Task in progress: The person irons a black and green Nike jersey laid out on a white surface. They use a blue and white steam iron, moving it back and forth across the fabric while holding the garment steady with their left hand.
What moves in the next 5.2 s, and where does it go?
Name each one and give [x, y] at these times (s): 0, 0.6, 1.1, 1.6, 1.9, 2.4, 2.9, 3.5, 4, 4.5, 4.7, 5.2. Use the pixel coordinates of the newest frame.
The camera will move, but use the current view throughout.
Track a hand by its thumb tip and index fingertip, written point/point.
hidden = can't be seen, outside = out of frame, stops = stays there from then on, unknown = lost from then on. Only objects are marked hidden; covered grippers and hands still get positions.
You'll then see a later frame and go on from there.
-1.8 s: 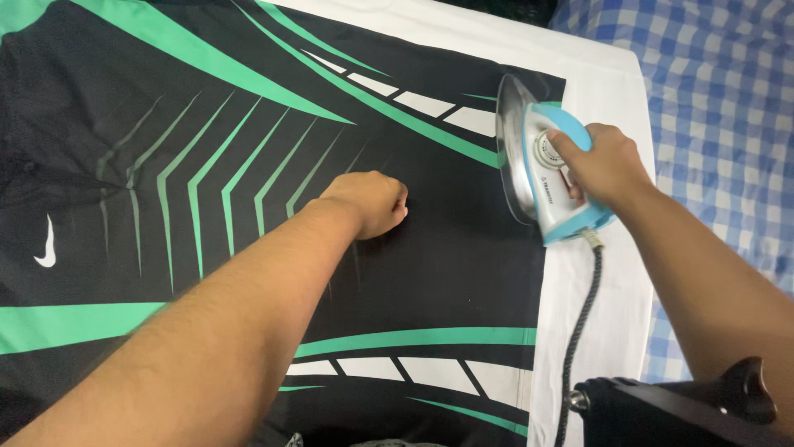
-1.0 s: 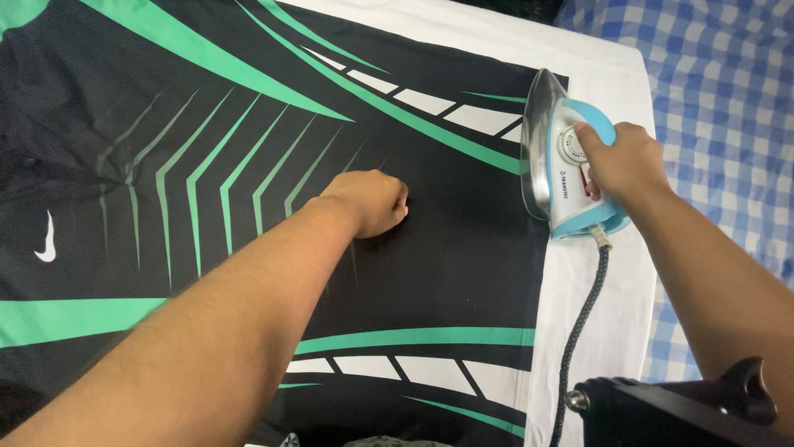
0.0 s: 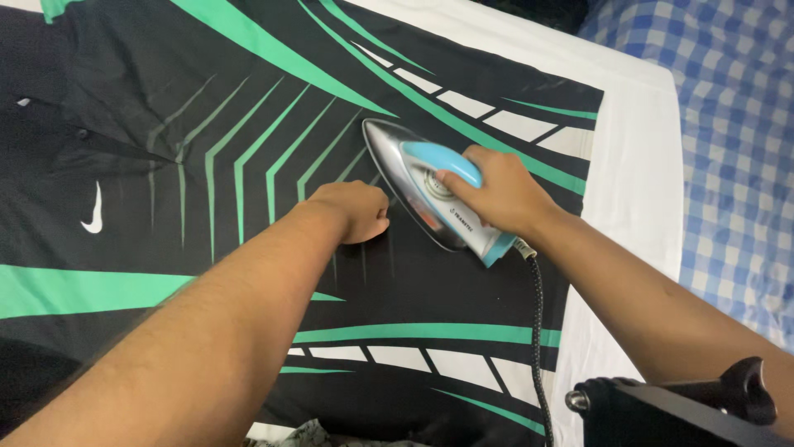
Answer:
blue and white steam iron: [440, 191] [455, 141] [471, 127] [494, 132] [507, 136] [537, 153] [560, 169] [592, 176] [591, 177] [577, 204] [572, 198] [553, 266]
left hand: [378, 221]/[378, 221] [379, 207]/[378, 208] [380, 206]/[380, 207] [385, 201]/[383, 207] [388, 202]/[386, 206] [384, 203]/[380, 209] [383, 204]/[381, 208] [383, 205]/[381, 209] [381, 207]/[379, 209] [382, 211]/[379, 213] [382, 219]/[379, 222] [375, 242]/[373, 240]
right hand: [438, 176]/[456, 179] [456, 106]/[479, 129] [470, 84]/[491, 113] [496, 95]/[521, 118] [509, 102]/[524, 130] [545, 120]/[567, 140] [570, 141]/[590, 168] [607, 145]/[617, 177] [605, 142]/[611, 179] [592, 175]/[603, 207] [586, 167]/[594, 200] [565, 245]/[582, 273]

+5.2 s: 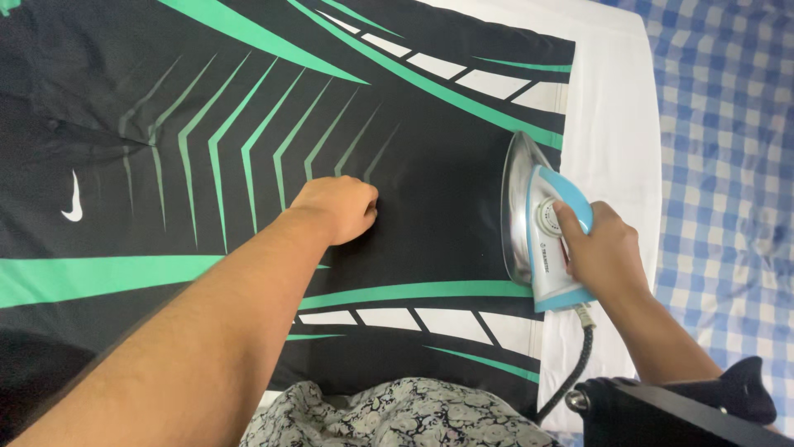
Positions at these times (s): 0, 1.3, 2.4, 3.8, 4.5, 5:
blue and white steam iron: [546, 228] [523, 234] [502, 246] [492, 278] [410, 269] [408, 249]
left hand: [366, 213]/[365, 212] [355, 254]/[351, 253] [342, 259]/[340, 259] [318, 274]/[314, 276] [288, 262]/[286, 261] [272, 262]/[273, 261]
right hand: [558, 206]/[575, 235] [523, 204]/[536, 231] [502, 222]/[528, 246] [495, 255]/[517, 285] [413, 256]/[436, 263] [404, 237]/[424, 247]

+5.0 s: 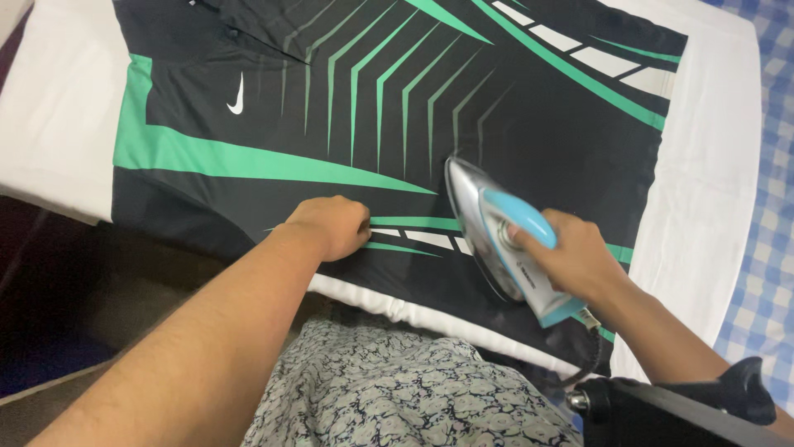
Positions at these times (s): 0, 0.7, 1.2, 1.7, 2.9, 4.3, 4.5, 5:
blue and white steam iron: [510, 243] [488, 222] [442, 245] [414, 237] [368, 248] [402, 249] [419, 241] [399, 236]
left hand: [363, 231]/[361, 229] [346, 227]/[346, 227] [319, 234]/[317, 228] [295, 214]/[296, 217] [242, 208]/[238, 211] [251, 216]/[239, 212] [255, 217]/[242, 213] [268, 217]/[261, 219]
right hand: [511, 230]/[527, 243] [487, 206]/[506, 222] [443, 240]/[465, 236] [413, 233]/[434, 225] [376, 256]/[403, 244] [405, 253]/[436, 245] [417, 237]/[448, 231] [403, 241]/[429, 218]

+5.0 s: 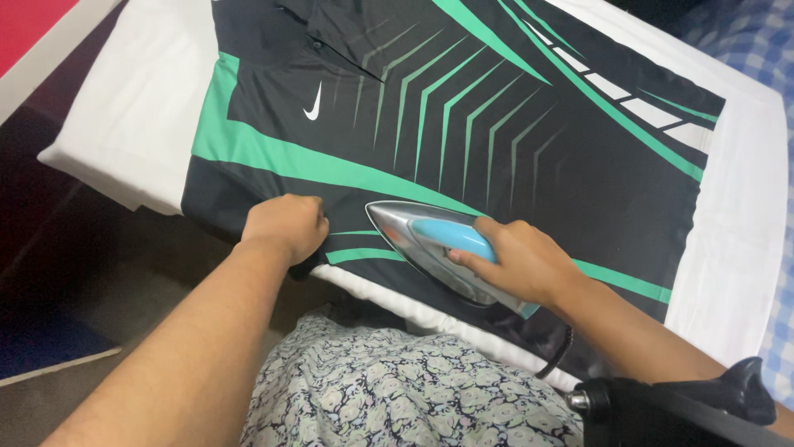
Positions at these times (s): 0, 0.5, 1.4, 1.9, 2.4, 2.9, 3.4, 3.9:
blue and white steam iron: [447, 252] [480, 234] [499, 252] [507, 230] [497, 190] [479, 202] [516, 184] [507, 199]
left hand: [320, 220]/[312, 222] [333, 226]/[331, 227] [344, 222]/[340, 221] [357, 200]/[352, 200] [338, 157]/[336, 159] [344, 155]/[341, 157] [366, 145]/[363, 146] [368, 143]/[364, 145]
right hand: [452, 257]/[477, 238] [477, 217]/[497, 229] [506, 242]/[525, 246] [511, 213]/[534, 220] [496, 169]/[514, 187] [485, 194]/[505, 197] [518, 161]/[533, 191] [516, 195]/[539, 202]

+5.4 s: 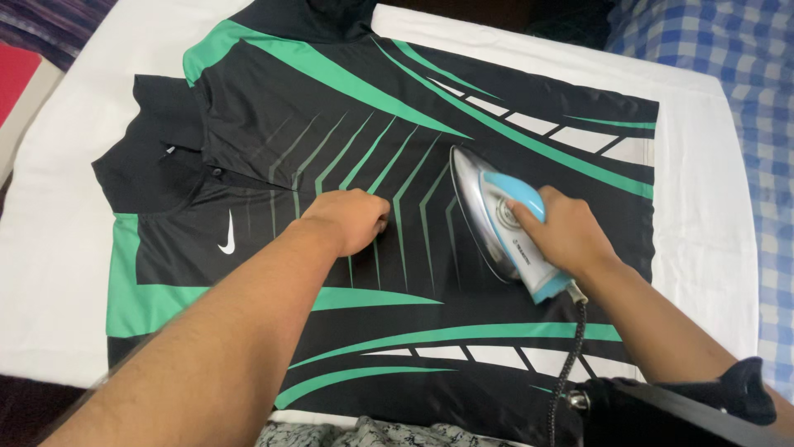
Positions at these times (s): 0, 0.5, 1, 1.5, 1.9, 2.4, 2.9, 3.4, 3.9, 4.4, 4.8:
blue and white steam iron: [507, 223] [515, 219] [538, 218] [556, 197] [503, 217] [523, 163] [510, 175] [492, 144] [459, 166] [469, 154] [438, 198]
left hand: [378, 221]/[378, 225] [385, 226]/[383, 227] [382, 228]/[384, 230] [382, 226]/[381, 230] [380, 229]/[376, 232] [381, 232]/[375, 237] [363, 236]/[358, 239] [368, 235]/[365, 238] [365, 230]/[363, 234] [367, 238]/[366, 238] [369, 244]/[365, 243]
right hand: [511, 203]/[536, 217] [511, 193]/[530, 220] [540, 186]/[558, 216] [558, 165]/[567, 195] [505, 204]/[531, 206] [524, 126]/[552, 151] [508, 143]/[530, 168] [490, 104]/[514, 134] [467, 144]/[484, 152] [464, 118]/[477, 142] [438, 192]/[462, 187]

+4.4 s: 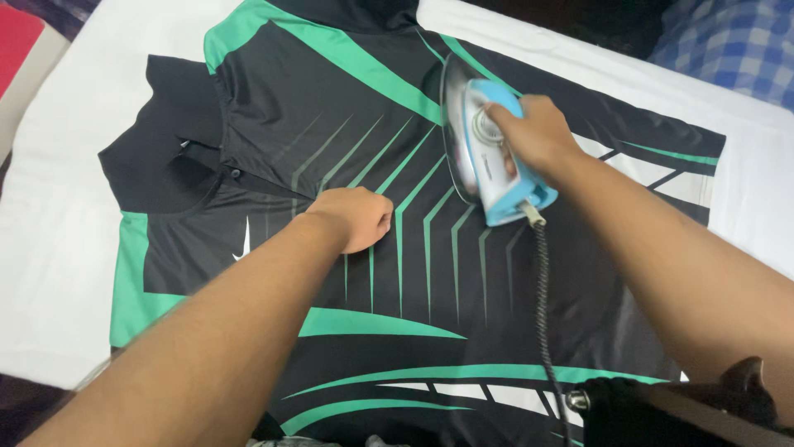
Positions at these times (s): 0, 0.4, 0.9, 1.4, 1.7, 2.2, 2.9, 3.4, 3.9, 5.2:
blue and white steam iron: [489, 144] [457, 185] [465, 195] [502, 214] [522, 225] [517, 248] [488, 319] [475, 280] [464, 348] [489, 329]
left hand: [384, 222]/[382, 223] [386, 228]/[381, 228] [385, 245]/[383, 246] [395, 258]/[390, 259] [397, 265]/[391, 265] [398, 271]/[392, 271] [365, 282]/[360, 280] [347, 291]/[341, 296] [329, 303]/[321, 304] [331, 311]/[326, 311]
right hand: [487, 108]/[497, 132] [458, 178]/[480, 176] [463, 181]/[480, 185] [504, 199]/[524, 208] [520, 208]/[538, 223] [523, 238]/[540, 236] [500, 323]/[505, 307] [474, 266]/[495, 271] [485, 362]/[483, 337] [495, 322]/[509, 316]

